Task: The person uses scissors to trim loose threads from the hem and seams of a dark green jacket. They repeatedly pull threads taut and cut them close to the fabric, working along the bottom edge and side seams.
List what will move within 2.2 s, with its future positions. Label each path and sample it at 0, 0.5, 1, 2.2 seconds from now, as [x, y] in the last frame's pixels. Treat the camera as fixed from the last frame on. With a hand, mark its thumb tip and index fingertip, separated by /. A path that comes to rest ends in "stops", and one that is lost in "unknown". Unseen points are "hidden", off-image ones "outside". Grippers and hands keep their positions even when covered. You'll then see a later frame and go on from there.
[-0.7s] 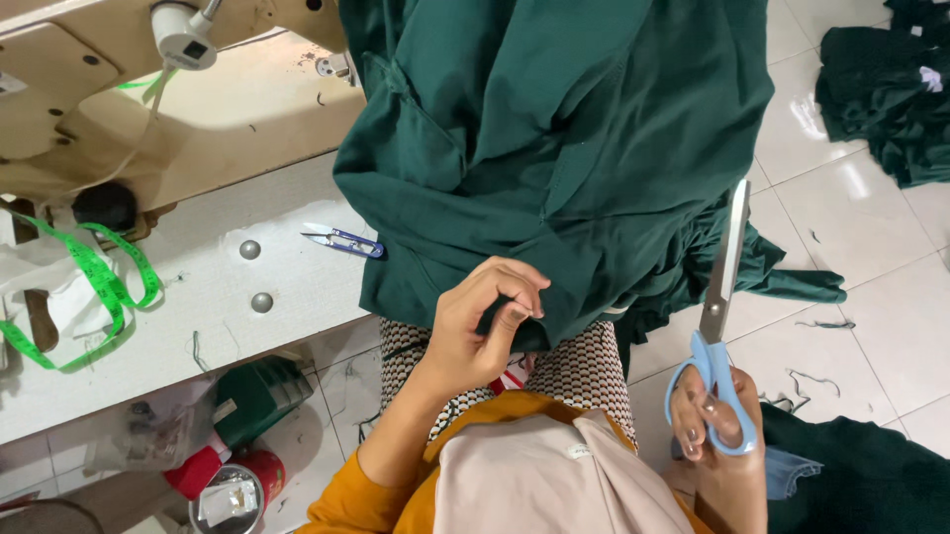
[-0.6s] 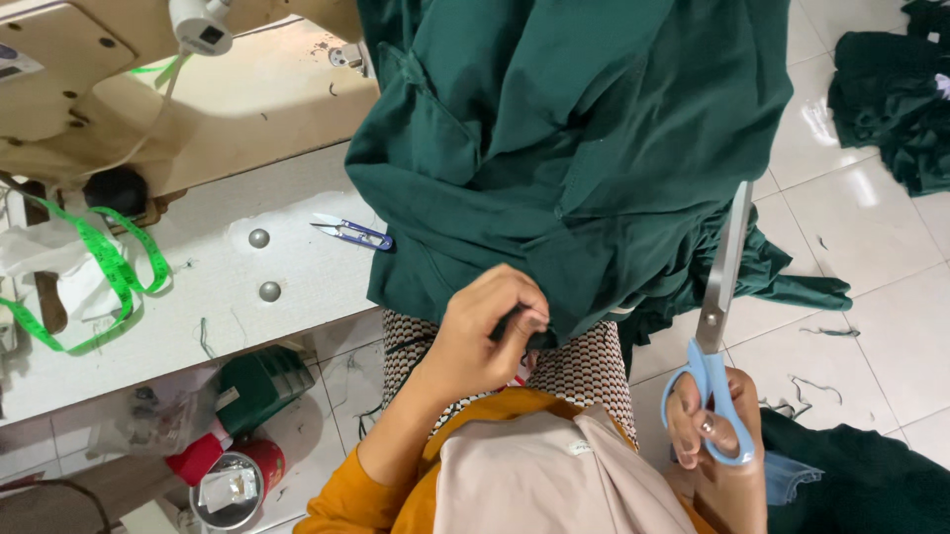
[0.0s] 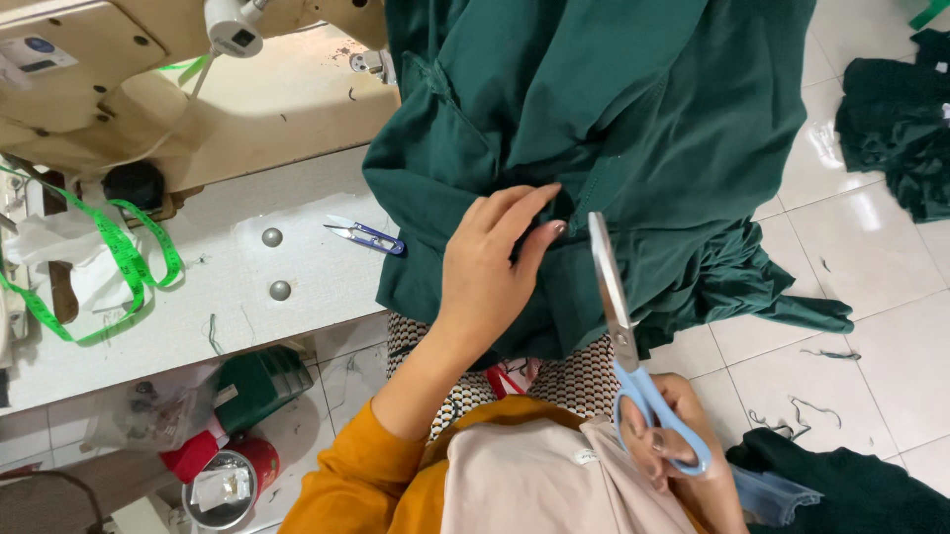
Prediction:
large scissors with light blue handles: [626, 353] [673, 345] [632, 363] [722, 321]
left hand: [553, 233]/[559, 205] [574, 251]/[576, 246] [570, 258]/[571, 259] [553, 498]/[556, 475]
right hand: [648, 442]/[640, 438] [672, 429]/[662, 432] [649, 445]/[641, 446] [663, 393]/[669, 391]

